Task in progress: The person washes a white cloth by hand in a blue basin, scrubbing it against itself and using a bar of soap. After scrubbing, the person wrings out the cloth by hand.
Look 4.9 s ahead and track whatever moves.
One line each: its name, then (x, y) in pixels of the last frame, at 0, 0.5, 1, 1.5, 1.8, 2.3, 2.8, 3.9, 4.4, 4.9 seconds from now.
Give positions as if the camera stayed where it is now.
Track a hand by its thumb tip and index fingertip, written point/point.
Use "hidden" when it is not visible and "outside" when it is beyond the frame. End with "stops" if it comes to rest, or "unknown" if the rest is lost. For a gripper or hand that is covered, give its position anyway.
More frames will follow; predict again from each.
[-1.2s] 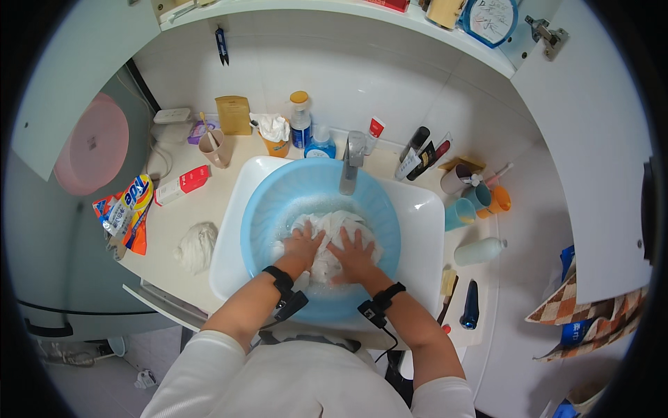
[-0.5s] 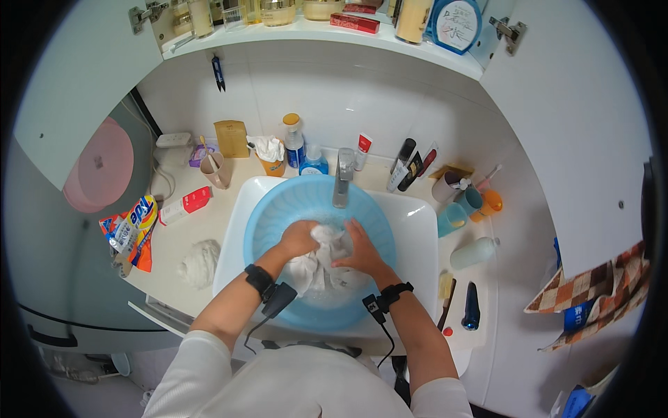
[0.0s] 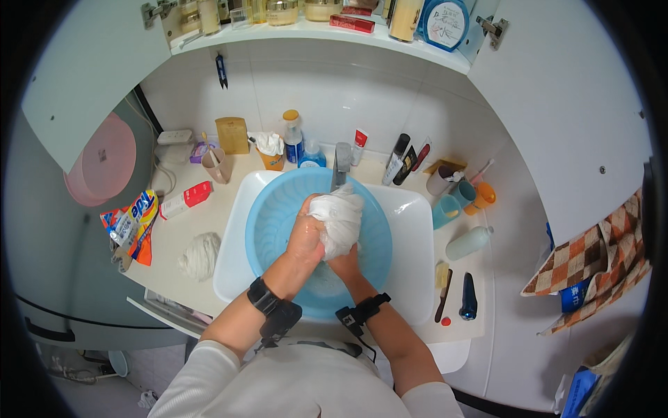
large white cloth: (337, 222) (326, 218) (331, 227) (325, 225) (320, 220) (319, 234) (323, 236) (329, 239) (332, 228) (329, 231)
left hand: (330, 217)/(327, 195) (285, 220)/(292, 216) (312, 211)/(330, 214) (309, 206)/(315, 205) (299, 196)/(324, 194) (309, 225)/(299, 217) (318, 224)/(313, 221) (319, 217)/(322, 209) (317, 226)/(314, 214) (310, 223)/(314, 219)
right hand: (312, 246)/(337, 212) (350, 218)/(359, 211) (346, 224)/(340, 212) (351, 241)/(349, 227) (356, 233)/(339, 222) (342, 227)/(325, 221) (342, 223)/(323, 219) (350, 212)/(336, 210) (361, 215)/(333, 205) (354, 222)/(331, 213)

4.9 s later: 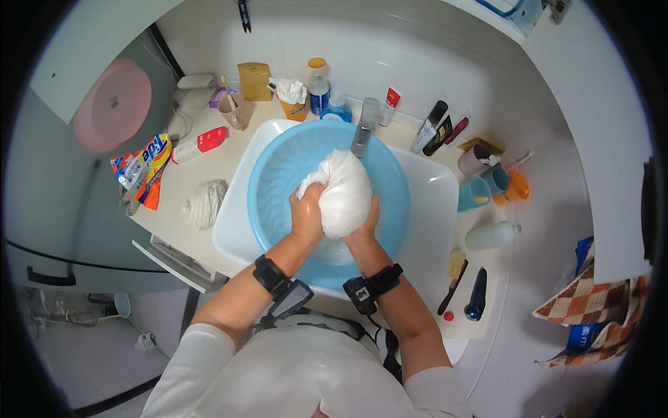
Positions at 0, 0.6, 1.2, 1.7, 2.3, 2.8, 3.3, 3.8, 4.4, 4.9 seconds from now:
large white cloth: (341, 193) (339, 191) (345, 190) (343, 201) (273, 169) (200, 181) (185, 171) (184, 175) (190, 171) (162, 178)
blue plastic basin: (329, 204) (329, 204) (329, 204) (329, 204) (329, 204) (329, 204) (329, 204) (329, 204) (339, 203) (346, 200)
left hand: (319, 181)/(326, 178) (311, 176)/(318, 179) (312, 204)/(327, 170) (247, 204)/(242, 176) (208, 210)/(200, 179) (177, 198)/(190, 175) (170, 185)/(196, 172) (168, 186)/(193, 174) (156, 179)/(182, 165) (135, 199)/(155, 179)
right hand: (370, 187)/(347, 174) (387, 189)/(358, 185) (387, 187)/(367, 176) (369, 200)/(359, 186) (297, 161)/(288, 146) (216, 164)/(217, 161) (198, 156)/(202, 158) (178, 171)/(200, 166) (387, 204)/(399, 204) (387, 248)/(385, 245)

